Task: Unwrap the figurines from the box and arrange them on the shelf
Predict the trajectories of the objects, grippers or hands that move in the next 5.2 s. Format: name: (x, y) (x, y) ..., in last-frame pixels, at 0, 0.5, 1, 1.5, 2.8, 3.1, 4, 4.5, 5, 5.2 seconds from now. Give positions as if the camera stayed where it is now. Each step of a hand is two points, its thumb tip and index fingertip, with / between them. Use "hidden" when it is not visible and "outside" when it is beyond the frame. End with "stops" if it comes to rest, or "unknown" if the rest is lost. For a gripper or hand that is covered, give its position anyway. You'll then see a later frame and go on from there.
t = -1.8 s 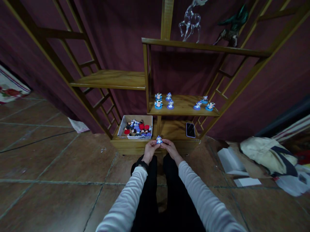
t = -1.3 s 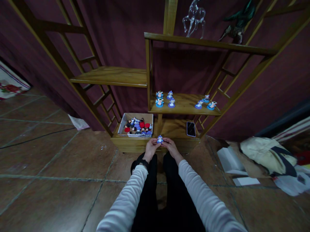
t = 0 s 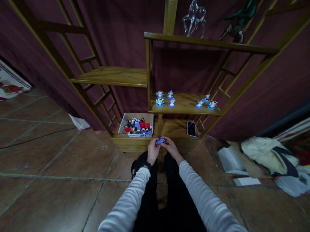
left hand: (161, 145)/(160, 140) (161, 145)/(160, 139) (162, 143)/(160, 139) (162, 144)/(161, 140) (159, 139)/(160, 141) (160, 140)/(159, 140) stops

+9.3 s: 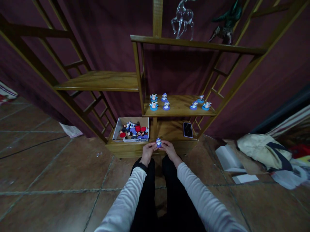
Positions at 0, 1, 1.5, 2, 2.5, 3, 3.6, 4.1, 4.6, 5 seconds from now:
purple and white duck figurine on round base: (158, 142) (159, 142) (160, 143) (161, 144) (160, 144) (164, 143) (170, 137) (174, 130) (179, 119) (184, 111)
left hand: (158, 145)/(157, 144) (159, 145)/(157, 144) (162, 148)/(158, 144) (165, 149)/(162, 144) (164, 149)/(163, 144) (166, 149)/(165, 143) (171, 143)/(167, 137) (177, 137)/(172, 132) (183, 126)/(176, 121) (187, 117)/(182, 111)
right hand: (161, 144)/(161, 142) (161, 143)/(163, 144) (162, 143)/(163, 144) (163, 144)/(164, 145) (162, 145)/(163, 145) (164, 145)/(163, 142) (170, 139)/(169, 133) (175, 132)/(173, 126) (180, 121)/(178, 115) (185, 113)/(183, 108)

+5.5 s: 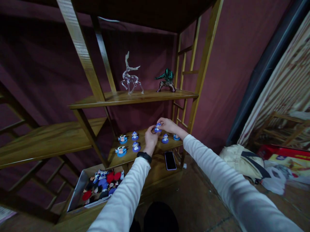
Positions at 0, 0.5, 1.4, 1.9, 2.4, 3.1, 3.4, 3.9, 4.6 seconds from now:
purple and white duck figurine on round base: (158, 128) (164, 127) (164, 129) (164, 131) stops
left hand: (161, 133)/(157, 127) (155, 145)/(153, 140) (148, 174)/(148, 169) (147, 196)/(147, 192) (147, 211)/(151, 208) (146, 209)/(150, 208) (146, 209)/(150, 209) (146, 210)/(150, 210) (140, 211)/(142, 205)
right hand: (159, 129)/(157, 126) (164, 128)/(163, 126) (164, 131)/(163, 128) (162, 134)/(162, 131) unknown

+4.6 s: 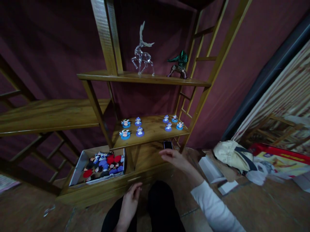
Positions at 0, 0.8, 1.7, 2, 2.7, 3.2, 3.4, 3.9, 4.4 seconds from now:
small white and purple figurine: hidden hidden hidden hidden (100, 159) (100, 158) (108, 169) (112, 168) (112, 166)
round purple figurine base: hidden hidden hidden hidden hidden hidden (96, 168) (98, 164) (101, 160)
left hand: (141, 189)/(142, 184) (95, 178)/(93, 178) (75, 172)/(70, 172) (67, 174)/(63, 173) (65, 174)/(60, 173) (74, 168)/(71, 167) (91, 164)/(90, 162) (102, 169)/(107, 163) (99, 161)/(101, 161)
right hand: (162, 156)/(159, 154) (132, 185)/(131, 186) (107, 161)/(104, 162) (107, 157)/(104, 157) (102, 162)/(102, 160) (102, 158)/(102, 158) (110, 164)/(110, 165) (113, 168)/(115, 166) (112, 167)/(113, 163)

